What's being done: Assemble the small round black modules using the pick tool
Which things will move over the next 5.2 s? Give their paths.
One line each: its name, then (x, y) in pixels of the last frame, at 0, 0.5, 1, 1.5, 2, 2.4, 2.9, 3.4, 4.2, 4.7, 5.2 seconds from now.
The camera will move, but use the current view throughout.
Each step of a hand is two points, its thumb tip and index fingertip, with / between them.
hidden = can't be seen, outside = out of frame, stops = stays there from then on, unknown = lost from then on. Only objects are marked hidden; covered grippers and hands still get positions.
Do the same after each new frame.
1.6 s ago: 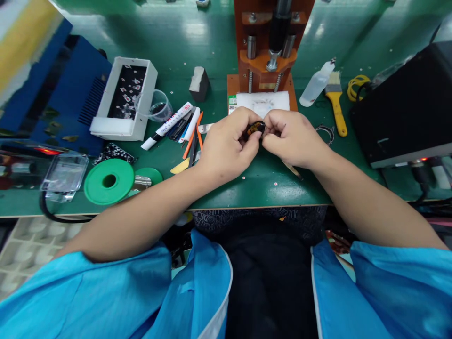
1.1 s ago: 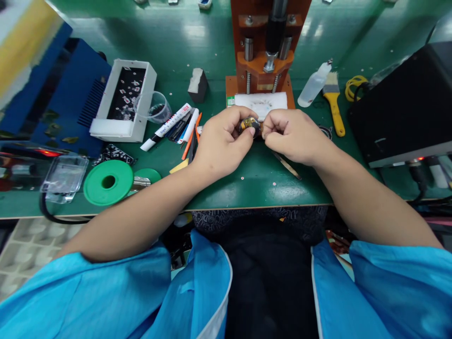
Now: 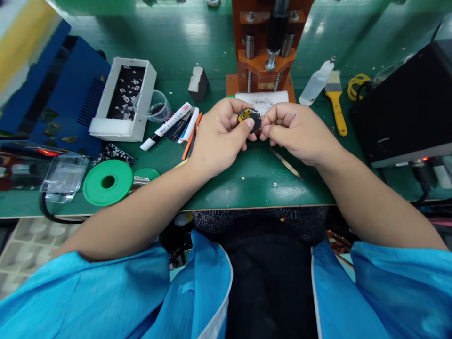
small round black module: (250, 120) (251, 123) (253, 125) (256, 130) (254, 134) (252, 133) (251, 125) (261, 114) (258, 117) stops
left hand: (265, 116)/(252, 114) (257, 125)/(255, 116) (258, 128)/(256, 121) (257, 132)/(256, 126) (253, 140)/(256, 127) (251, 135)/(256, 127) (253, 127)/(252, 121) (267, 103)/(250, 124) (266, 120)/(251, 129) (266, 130)/(259, 122) (266, 128)/(260, 122)
right hand: (254, 135)/(262, 132) (256, 136)/(263, 135) (260, 139)/(268, 137) (260, 143)/(271, 140) (268, 149)/(271, 145) (268, 149)/(270, 145) (258, 135)/(261, 129) (251, 117)/(270, 121) (253, 114)/(271, 114) (254, 121)/(268, 114) (254, 118)/(272, 108)

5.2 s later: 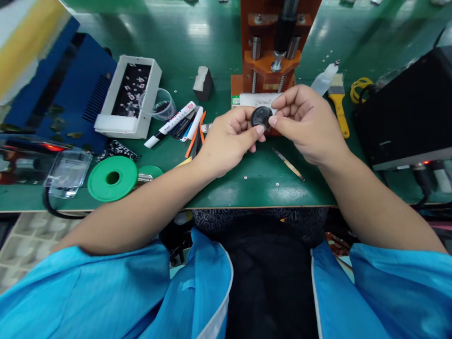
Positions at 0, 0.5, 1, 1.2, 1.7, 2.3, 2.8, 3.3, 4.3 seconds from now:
left hand: (270, 129)/(264, 122) (268, 125)/(262, 124) (262, 127)/(265, 124) (261, 127)/(265, 124) (261, 129)/(265, 124) (258, 127)/(264, 129) (259, 126)/(263, 129) stops
right hand: (258, 118)/(276, 108) (261, 118)/(278, 103) (260, 115)/(278, 103) (257, 113)/(279, 103) (262, 114)/(278, 104) (258, 110)/(276, 108) (261, 110)/(279, 105) (261, 110)/(278, 105) (257, 115)/(276, 112)

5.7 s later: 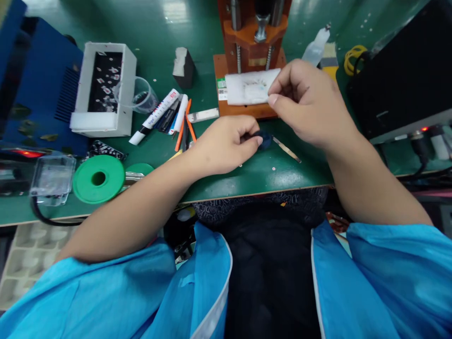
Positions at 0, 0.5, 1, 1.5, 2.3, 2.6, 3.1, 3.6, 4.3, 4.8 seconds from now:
small round black module: (263, 140) (257, 156) stops
thin metal pick tool: (286, 150) (288, 153) (290, 155) (296, 161) (284, 164) stops
left hand: (255, 141)/(250, 145) (250, 157)/(241, 155) (249, 165)/(254, 152) (248, 165)/(254, 153) (249, 166)/(253, 155) (249, 166)/(252, 156) (247, 164)/(251, 156) (250, 163)/(253, 156) stops
right hand: (276, 107)/(276, 105) (295, 161)/(297, 165) (295, 161)/(295, 163) (295, 166)/(284, 165) (287, 169)/(276, 173) stops

